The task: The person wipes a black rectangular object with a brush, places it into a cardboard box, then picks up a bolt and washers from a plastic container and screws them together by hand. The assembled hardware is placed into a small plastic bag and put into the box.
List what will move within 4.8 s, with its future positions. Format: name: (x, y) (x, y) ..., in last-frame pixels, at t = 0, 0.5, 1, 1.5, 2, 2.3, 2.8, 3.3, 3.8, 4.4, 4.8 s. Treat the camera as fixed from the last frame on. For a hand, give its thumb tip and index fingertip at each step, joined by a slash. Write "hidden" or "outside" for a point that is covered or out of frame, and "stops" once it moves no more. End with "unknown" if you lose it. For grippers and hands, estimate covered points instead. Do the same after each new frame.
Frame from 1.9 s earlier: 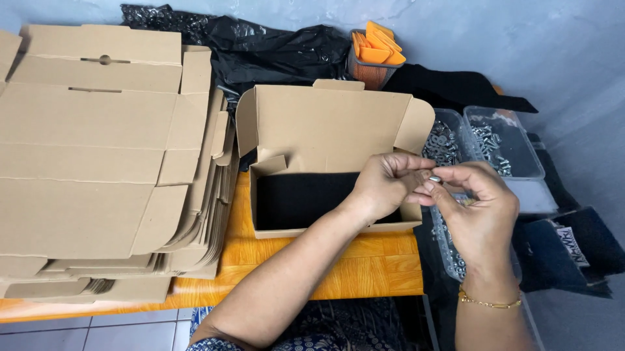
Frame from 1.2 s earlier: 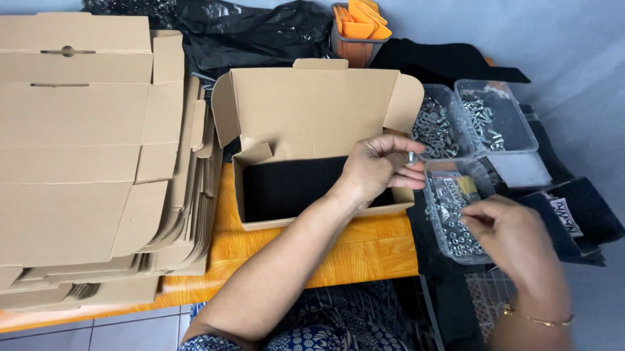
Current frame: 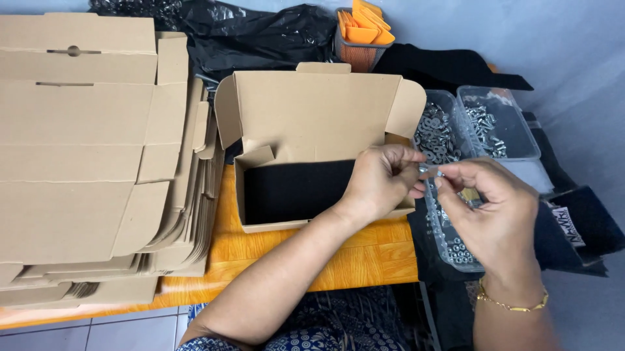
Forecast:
small silver nut: (439, 175) (423, 174) stops
left hand: (421, 167)/(427, 164) (414, 169)/(427, 170) (416, 168)/(427, 177) (421, 172)/(429, 177) (417, 169)/(426, 173) (409, 171)/(425, 178) (411, 171)/(425, 178) (409, 173)/(423, 181) (412, 171)/(424, 175) stops
right hand: (440, 177)/(442, 171) (426, 178)/(424, 169) (424, 181)/(424, 173) (424, 179)/(422, 168) (426, 179)/(420, 166) (425, 181)/(419, 168) (420, 181)/(421, 172) (420, 187)/(414, 166) (420, 191)/(422, 164) (412, 198)/(420, 168) (418, 193)/(421, 166)

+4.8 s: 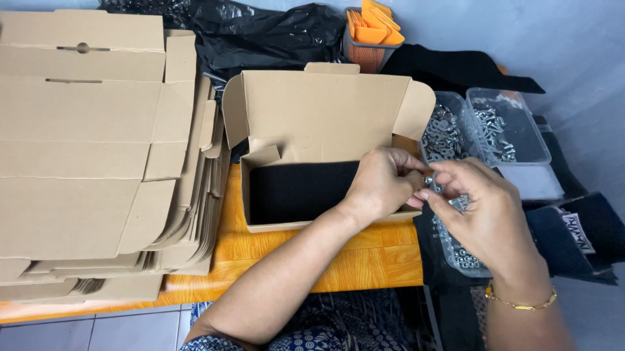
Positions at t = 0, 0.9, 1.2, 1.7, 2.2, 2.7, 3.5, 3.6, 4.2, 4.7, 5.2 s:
silver bolt with washer: (429, 180) (427, 181) (426, 182) (408, 166) (389, 150) (369, 133) (325, 115) (330, 118) (331, 124) stops
small silver nut: (430, 180) (430, 184) (428, 184) (410, 167) (391, 150) (371, 133) (328, 115) (333, 119) (333, 124) stops
left hand: (422, 176)/(434, 179) (421, 177)/(434, 181) (422, 176)/(435, 179) (419, 166)/(427, 168) (408, 151)/(415, 145) (366, 129)/(373, 123) (319, 115)/(323, 109) (323, 118)/(328, 112) (324, 125)/(331, 120) stops
right hand: (427, 196)/(431, 168) (427, 189)/(431, 189) (435, 185)/(427, 177) (425, 173)/(428, 181) (419, 158)/(418, 158) (380, 133)/(379, 121) (330, 123)/(331, 101) (333, 122)/(331, 102) (337, 126)/(340, 110) (337, 127)/(334, 110) (336, 128)/(332, 117)

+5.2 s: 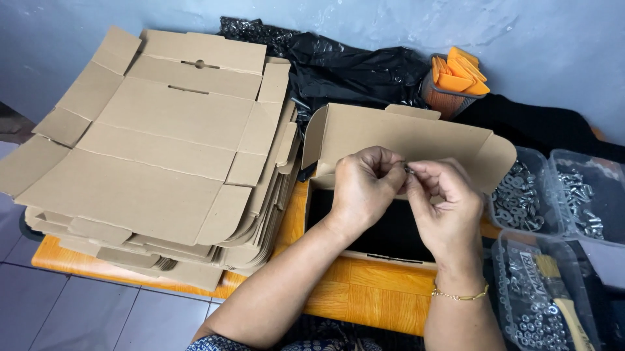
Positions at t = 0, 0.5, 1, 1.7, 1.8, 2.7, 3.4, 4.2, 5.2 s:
silver bolt with washer: (407, 169) (403, 169) (405, 168) (406, 168) (406, 169) (408, 171) (408, 173) (417, 167) (422, 167)
left hand: (397, 168)/(404, 166) (398, 169)/(405, 167) (395, 168)/(403, 165) (401, 171)/(407, 170) (397, 170)/(404, 168) (396, 170)/(403, 169) (396, 170)/(404, 169) (407, 163)/(414, 162) (420, 168)/(420, 166)
right hand: (412, 173)/(410, 163) (413, 170)/(410, 179) (411, 169)/(414, 160) (414, 166)/(414, 167) (411, 172)/(414, 161) (411, 173)/(411, 169) (410, 173)/(410, 166) (424, 169)/(422, 165) (424, 169)/(427, 161)

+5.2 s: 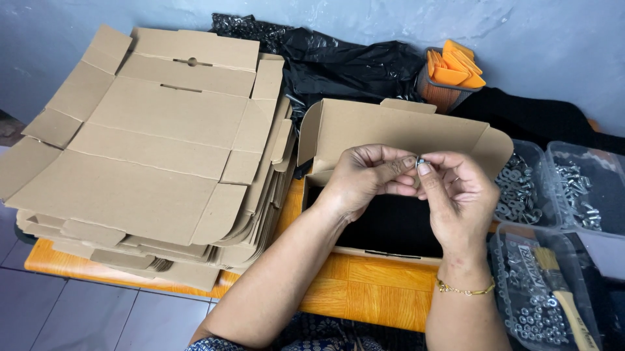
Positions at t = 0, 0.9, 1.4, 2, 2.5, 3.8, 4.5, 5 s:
silver bolt with washer: (419, 161) (416, 161) (413, 163) (416, 167) (412, 164) (409, 165) stops
right hand: (421, 163)/(423, 154) (422, 160)/(425, 156) (421, 162)/(423, 159) (429, 154)/(420, 170) (423, 161)/(420, 168) (417, 163)/(415, 165) stops

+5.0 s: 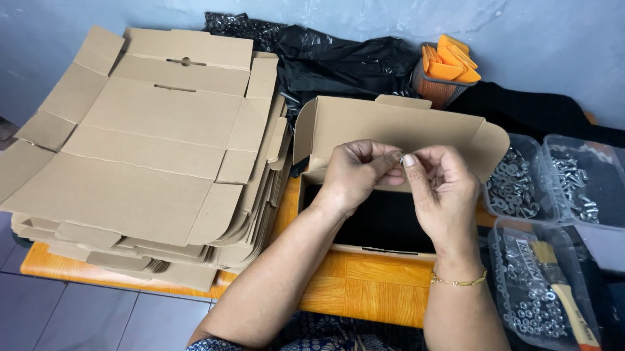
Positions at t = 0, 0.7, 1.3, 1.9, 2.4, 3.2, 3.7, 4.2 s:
silver bolt with washer: (402, 157) (402, 158) (403, 158) (401, 164) (403, 166) (390, 185) (371, 214) hidden
small silver nut: hidden hidden hidden (400, 164) (395, 172) (388, 185) (371, 214) hidden
left hand: (403, 156)/(403, 153) (404, 157)/(404, 154) (402, 157)/(403, 152) (403, 155)/(406, 153) (402, 161)/(401, 157) (382, 157)/(380, 150) (380, 172)/(376, 163) (379, 173)/(375, 160)
right hand: (409, 155)/(410, 157) (408, 156)/(407, 161) (406, 159)/(404, 162) (404, 165)/(404, 162) (403, 168)/(404, 164) (392, 187)/(391, 179) (380, 206)/(376, 212) (377, 199)/(379, 201)

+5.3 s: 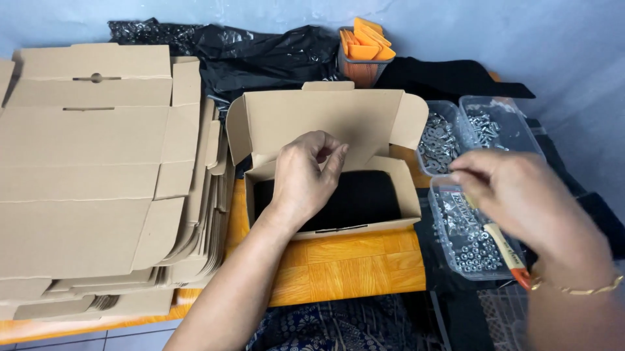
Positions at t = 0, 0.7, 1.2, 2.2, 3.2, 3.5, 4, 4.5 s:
short silver bolt: hidden hidden hidden (391, 151) (342, 144) stops
left hand: (344, 148)/(339, 157) (343, 149)/(341, 151) (341, 148)/(338, 151) (340, 143)/(339, 148) (337, 145)/(341, 139) stops
right hand: (464, 180)/(454, 178) (495, 144)/(500, 148) (497, 147)/(500, 153) (394, 156)/(391, 142) (439, 146)/(436, 150) (426, 157)/(426, 150) (436, 160)/(430, 153) (435, 154)/(440, 145)

